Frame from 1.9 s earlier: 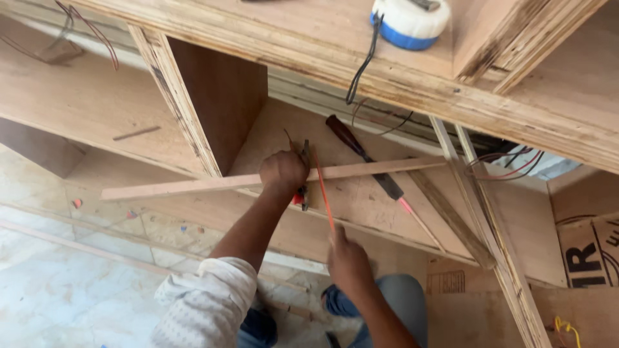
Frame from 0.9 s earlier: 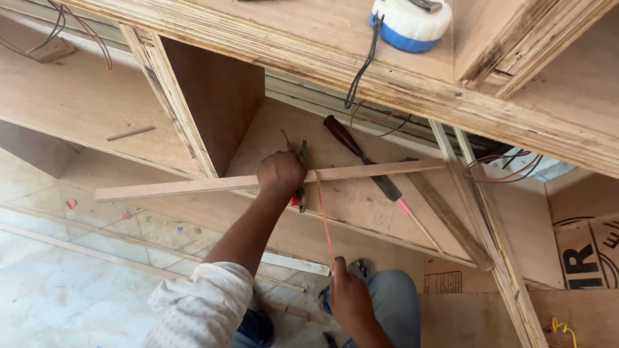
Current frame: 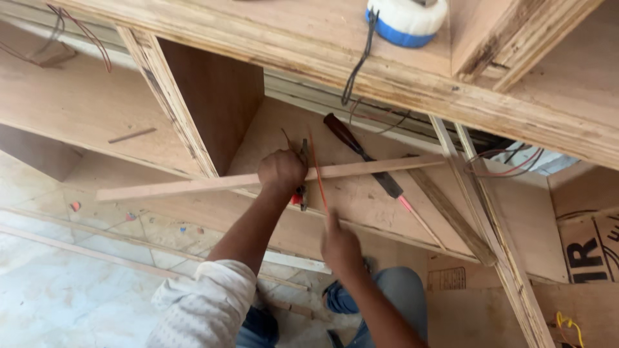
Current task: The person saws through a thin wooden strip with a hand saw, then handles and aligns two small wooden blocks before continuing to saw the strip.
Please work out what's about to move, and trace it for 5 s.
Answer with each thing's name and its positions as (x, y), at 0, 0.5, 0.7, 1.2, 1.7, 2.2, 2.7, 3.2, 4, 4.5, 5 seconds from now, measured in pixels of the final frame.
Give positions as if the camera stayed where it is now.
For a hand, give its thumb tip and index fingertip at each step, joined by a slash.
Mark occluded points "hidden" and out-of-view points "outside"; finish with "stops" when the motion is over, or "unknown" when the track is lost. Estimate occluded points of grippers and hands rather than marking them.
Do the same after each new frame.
orange hacksaw blade: (318, 174) (314, 159) (330, 215) (315, 160) (314, 159) (314, 161) (320, 178) (327, 198) (310, 152) (313, 164) (322, 183)
left hand: (301, 152)/(292, 166) (302, 152)/(292, 163) (301, 154)/(293, 165) (302, 148)/(293, 152) (297, 151)/(287, 151) (295, 152)/(291, 161) stops
right hand: (327, 230)/(333, 206) (326, 220)/(331, 194) (339, 259)/(342, 243) (321, 209)/(328, 192) (321, 205)/(326, 193) (326, 214)/(330, 206) (332, 228)/(335, 217) (339, 246)/(344, 228) (323, 198)/(327, 179) (325, 211)/(329, 194) (334, 227)/(336, 210)

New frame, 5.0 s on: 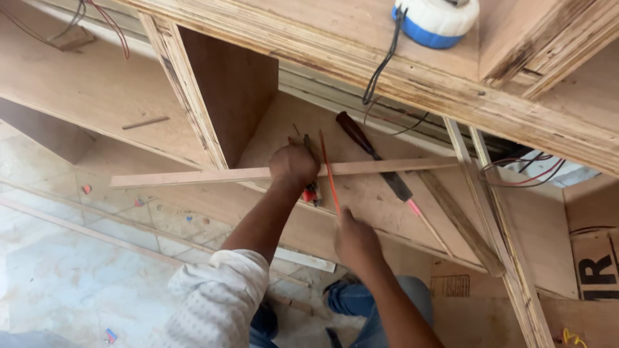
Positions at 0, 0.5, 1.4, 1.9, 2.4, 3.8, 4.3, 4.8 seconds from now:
orange hacksaw blade: (331, 179) (335, 190) (332, 180) (327, 157) (324, 144) (334, 188) (334, 192) (342, 211)
right hand: (341, 224)/(344, 207) (343, 234)/(348, 224) (344, 236)/(349, 213) (339, 214)/(343, 193) (335, 200)/(338, 191) (342, 239)/(347, 222) (341, 245)/(347, 230) (346, 261)/(351, 244)

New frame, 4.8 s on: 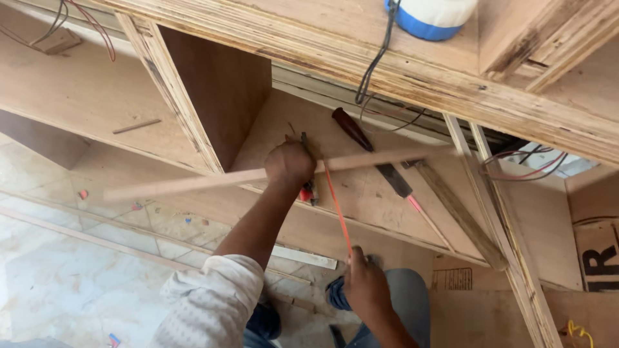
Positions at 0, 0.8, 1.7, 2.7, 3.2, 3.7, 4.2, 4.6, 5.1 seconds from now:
orange hacksaw blade: (339, 210) (336, 198) (310, 134) (346, 223) (334, 194) (334, 176) (319, 151) (334, 201) (327, 179)
right hand: (344, 261)/(349, 243) (354, 254)/(356, 245) (330, 190)/(330, 178) (371, 288)/(368, 281) (369, 243)/(364, 238) (346, 225)/(348, 219) (332, 205)/(338, 196) (346, 249)/(351, 235) (338, 234)/(344, 220)

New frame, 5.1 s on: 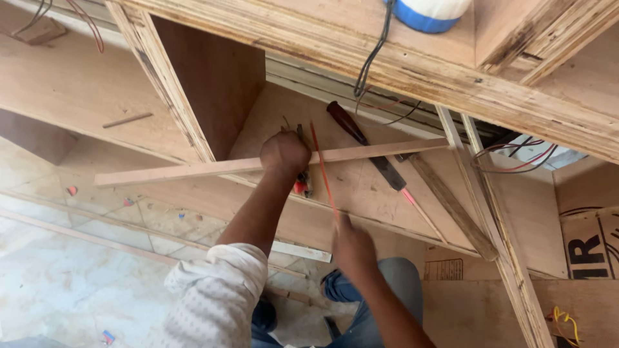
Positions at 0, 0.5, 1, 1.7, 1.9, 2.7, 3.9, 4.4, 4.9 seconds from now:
orange hacksaw blade: (324, 174) (321, 165) (321, 156) (329, 195) (316, 139) (336, 205) (331, 187) (335, 197) (333, 188)
right hand: (334, 228)/(340, 215) (331, 219)/(337, 203) (332, 220)/(336, 203) (335, 246)/(340, 231) (326, 197)/(330, 185) (348, 260)/(351, 245) (340, 233)/(346, 224) (346, 248)/(351, 235) (344, 241)/(348, 224)

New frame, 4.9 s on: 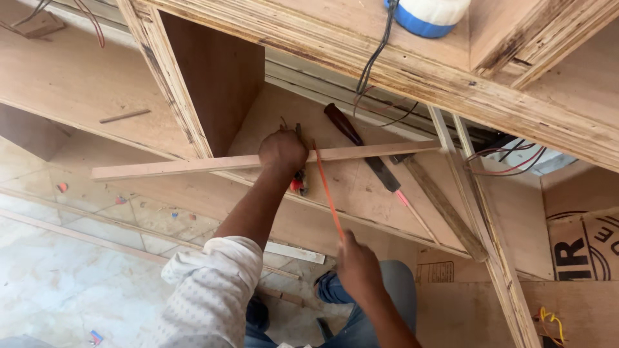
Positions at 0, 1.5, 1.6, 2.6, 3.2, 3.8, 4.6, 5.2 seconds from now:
orange hacksaw blade: (328, 191) (318, 170) (326, 203) (316, 171) (325, 201) (326, 204) (317, 174) (317, 164)
right hand: (338, 243)/(342, 227) (326, 223)/(333, 202) (334, 249)/(339, 231) (327, 225)/(332, 204) (333, 252)/(339, 233) (332, 255)/(337, 237) (335, 230)/(338, 209) (333, 215)/(335, 196)

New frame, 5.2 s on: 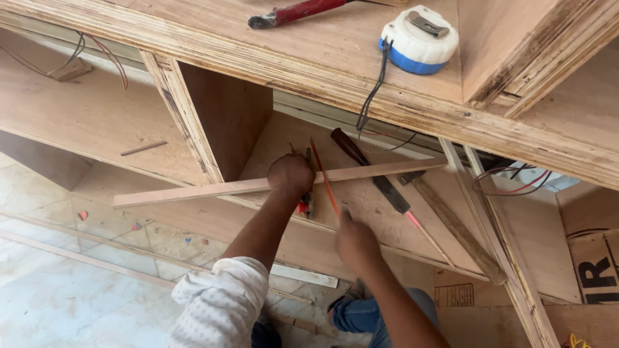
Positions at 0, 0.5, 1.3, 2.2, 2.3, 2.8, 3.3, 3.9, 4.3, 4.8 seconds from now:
orange hacksaw blade: (325, 180) (332, 193) (320, 155) (323, 177) (318, 150) (319, 156) (324, 173) (320, 163) (332, 203) (338, 216)
right hand: (342, 230)/(344, 211) (345, 245)/(350, 228) (334, 209)/(336, 192) (342, 227)/(345, 204) (334, 202)/(335, 181) (335, 213)/(339, 188) (338, 224)/(342, 204) (335, 212)/(337, 193) (344, 255)/(349, 237) (347, 260)/(353, 246)

